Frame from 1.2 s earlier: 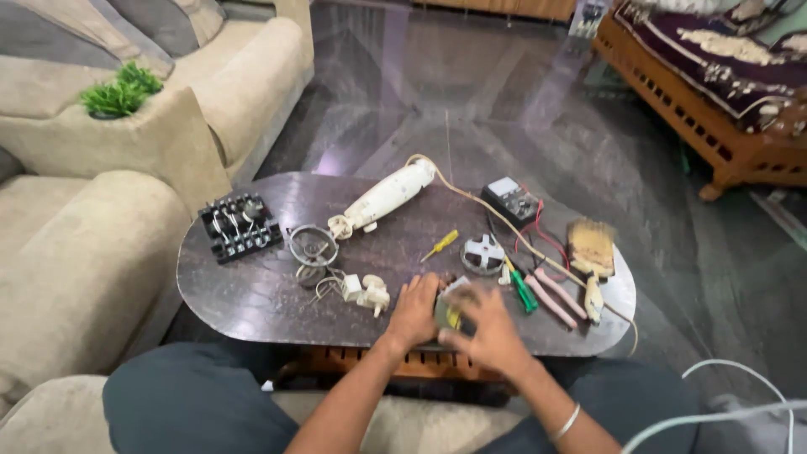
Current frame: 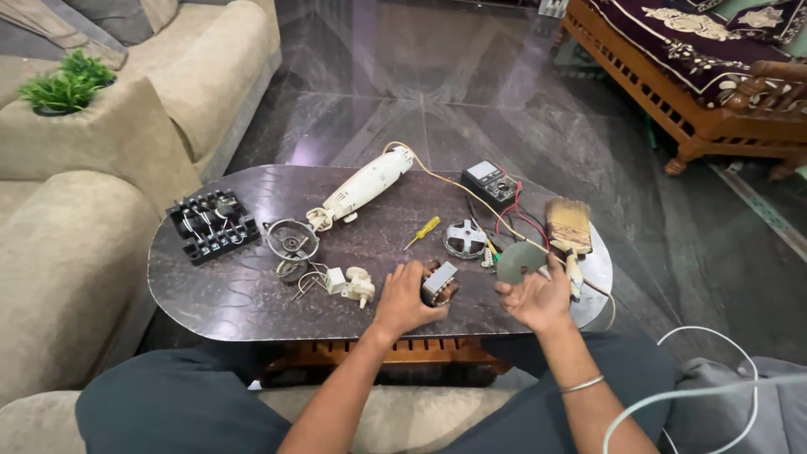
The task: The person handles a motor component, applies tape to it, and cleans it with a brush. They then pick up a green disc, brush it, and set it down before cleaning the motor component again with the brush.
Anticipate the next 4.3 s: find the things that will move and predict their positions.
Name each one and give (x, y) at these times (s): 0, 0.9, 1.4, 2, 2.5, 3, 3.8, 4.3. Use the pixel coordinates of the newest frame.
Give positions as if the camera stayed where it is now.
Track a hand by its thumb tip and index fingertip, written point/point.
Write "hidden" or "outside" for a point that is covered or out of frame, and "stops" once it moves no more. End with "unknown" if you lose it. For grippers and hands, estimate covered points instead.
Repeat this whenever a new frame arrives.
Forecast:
green disc: (521, 264) (527, 268) (514, 277) (493, 264) (454, 248) (447, 231) (413, 214) (378, 254)
wide paint brush: (570, 236) (570, 236) (570, 236) (570, 236) (567, 240) (570, 189) (496, 213) (499, 215)
left hand: (444, 309)/(426, 275) (447, 312)/(428, 279) (443, 310)/(425, 276) (473, 295)/(451, 284) (449, 270)/(440, 273) (426, 248)/(417, 234) (396, 236)/(391, 224) (365, 251)/(357, 241)
right hand: (552, 250)/(511, 255) (556, 241)/(517, 261) (535, 251)/(509, 260) (512, 255)/(497, 262) (557, 269)/(578, 261) (571, 240)/(583, 234) (522, 268)/(515, 236) (527, 269)/(522, 252)

